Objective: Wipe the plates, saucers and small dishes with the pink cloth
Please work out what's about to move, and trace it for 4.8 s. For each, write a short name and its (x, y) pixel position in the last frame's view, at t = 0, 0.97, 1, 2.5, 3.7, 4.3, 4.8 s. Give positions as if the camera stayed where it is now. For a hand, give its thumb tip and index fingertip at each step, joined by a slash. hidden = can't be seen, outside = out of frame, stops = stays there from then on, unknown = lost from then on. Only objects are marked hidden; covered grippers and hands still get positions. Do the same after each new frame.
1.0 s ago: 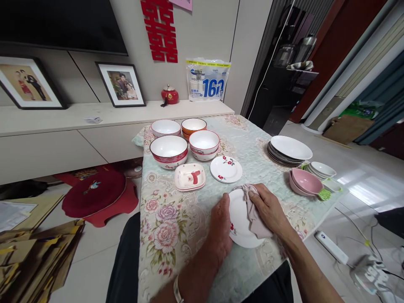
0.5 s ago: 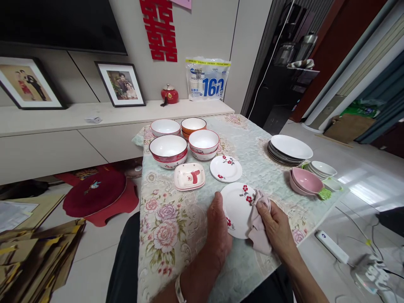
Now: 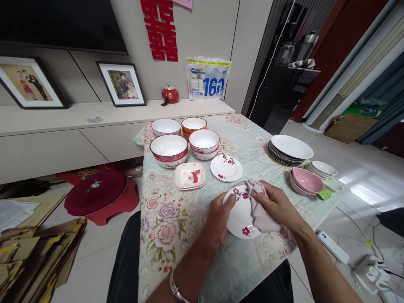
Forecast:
pink cloth: (261, 211) (262, 210) (260, 210) (250, 221) (259, 217) (231, 224) (237, 221)
white saucer with red flowers: (246, 211) (247, 214) (247, 215) (235, 202) (236, 204) (235, 201) (231, 207)
left hand: (240, 194)/(241, 193) (244, 199)/(243, 198) (245, 199)/(244, 197) (228, 190)/(227, 186) (230, 192)/(226, 188) (224, 188)/(232, 193) (225, 188)/(233, 191)
right hand: (251, 192)/(252, 196) (256, 193)/(258, 199) (255, 193)/(257, 199) (254, 198)/(247, 195) (264, 212)/(261, 196) (229, 208)/(222, 201) (234, 200)/(228, 190)

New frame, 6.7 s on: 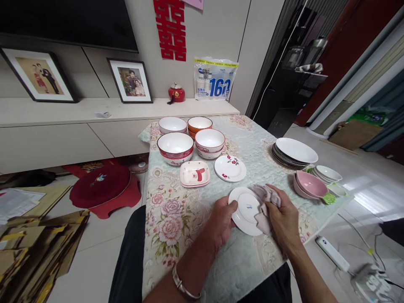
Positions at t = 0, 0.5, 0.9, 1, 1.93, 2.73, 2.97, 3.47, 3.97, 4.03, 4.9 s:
pink cloth: (265, 209) (230, 198) (235, 195) (232, 197) (240, 210) (230, 212) (229, 213) (250, 214) (247, 214) (245, 213) (239, 220)
white saucer with red flowers: (249, 210) (240, 207) (241, 210) (239, 210) hidden (245, 206) (244, 207) (242, 209) (240, 208) (239, 207) (243, 207)
left hand: (242, 202)/(243, 198) (224, 190)/(236, 192) (222, 188)/(233, 190) (222, 187)/(233, 189) unknown
right hand: (266, 198)/(266, 186) (234, 212)/(225, 202) (237, 192)/(232, 186) (234, 196)/(229, 189) (242, 226)/(239, 210) (235, 220)/(226, 203) (231, 202)/(225, 192) (250, 213)/(251, 196) (243, 212)/(247, 195) (241, 205)/(244, 191) (250, 244)/(235, 231)

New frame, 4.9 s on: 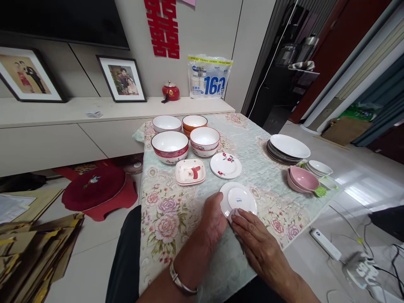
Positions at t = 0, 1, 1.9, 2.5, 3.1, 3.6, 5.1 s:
pink cloth: (234, 215) (252, 250) (228, 207) (233, 209) (233, 208) (244, 206) (253, 239)
right hand: (245, 237)/(230, 225) (244, 209)/(230, 199) (232, 208)/(226, 198) (236, 205)/(232, 207) (236, 207)/(233, 209) (243, 190)/(240, 190) (244, 209)/(240, 207)

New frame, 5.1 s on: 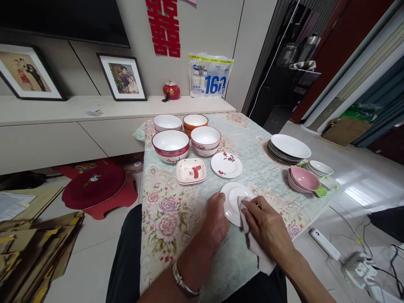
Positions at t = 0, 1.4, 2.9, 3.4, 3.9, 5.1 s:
pink cloth: (254, 238) (232, 213) (266, 220) (250, 208) (234, 218) (234, 204)
white saucer with red flowers: (237, 204) (238, 201) (245, 199) (237, 195) (236, 200) (232, 207)
left hand: (229, 194)/(229, 194) (222, 187)/(229, 190) (233, 188)/(233, 190) (223, 183)/(238, 187) (224, 184)/(238, 188) (227, 186)/(235, 186)
right hand: (244, 209)/(240, 207) (234, 219)/(226, 213) (261, 190)/(261, 190) (249, 206)/(245, 200) (236, 218)/(227, 212) (231, 183)/(228, 185)

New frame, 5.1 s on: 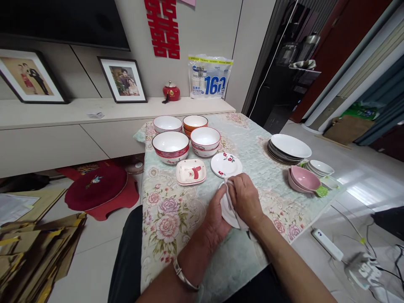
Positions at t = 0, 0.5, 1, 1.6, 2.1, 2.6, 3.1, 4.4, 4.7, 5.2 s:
pink cloth: (234, 205) (251, 228) (255, 232) (255, 232) (255, 232) (255, 232) (255, 232) (255, 232) (255, 232) (229, 218)
white saucer with red flowers: (232, 207) (224, 191) (227, 186) (264, 166) stops
white saucer with red flowers: (227, 165) (227, 165) (227, 165) (227, 165) (227, 165) (227, 165) (227, 165) (233, 167) (229, 182) (228, 182)
left hand: (227, 186)/(235, 186) (215, 181)/(217, 176) (216, 179)/(221, 173) (239, 189)/(238, 184) (239, 193)/(239, 187) (239, 193)/(239, 188) (240, 194)/(239, 188) (227, 181)/(225, 180) (228, 185)/(222, 173) (227, 189)/(221, 173)
right hand: (231, 183)/(228, 185) (246, 197)/(243, 200) (247, 192)/(245, 201) (270, 166)/(275, 173) (267, 173)/(274, 173) (267, 174)/(268, 171) (270, 179)/(274, 174) (241, 162)/(243, 164) (236, 169)/(237, 170) (233, 224)/(231, 205)

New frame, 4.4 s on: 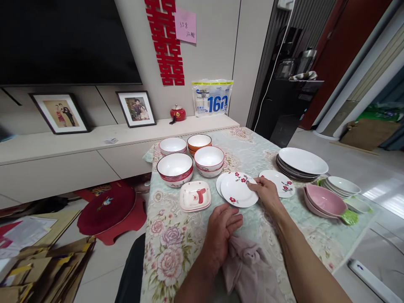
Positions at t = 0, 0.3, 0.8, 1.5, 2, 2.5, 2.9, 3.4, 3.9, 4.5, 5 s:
pink cloth: (250, 269) (250, 269) (235, 264) (255, 234) (233, 214) (241, 214) (247, 218) (239, 219) (240, 215) (245, 205) (269, 206)
white saucer with red flowers: (239, 189) (235, 208) (233, 210) (241, 224) (238, 233) (241, 234) (242, 234) (240, 235) (238, 232) (247, 219) (271, 213)
left hand: (233, 208)/(232, 205) (235, 212)/(228, 197) (234, 218)/(227, 196) (240, 234)/(237, 204) (240, 238)/(242, 208) (241, 239)/(241, 209) (242, 239)/(242, 210) (242, 240)/(242, 209) (241, 238)/(243, 207) (249, 232)/(244, 205) (269, 223)/(263, 201)
right hand: (248, 183)/(250, 185) (242, 193)/(244, 192) (244, 263)/(240, 238) (259, 221)/(255, 216) (243, 217)/(232, 209) (248, 211)/(242, 202) (253, 216)/(244, 207) (247, 217)/(239, 207) (247, 213)/(243, 205) (249, 210)/(243, 201) (264, 201)/(258, 191)

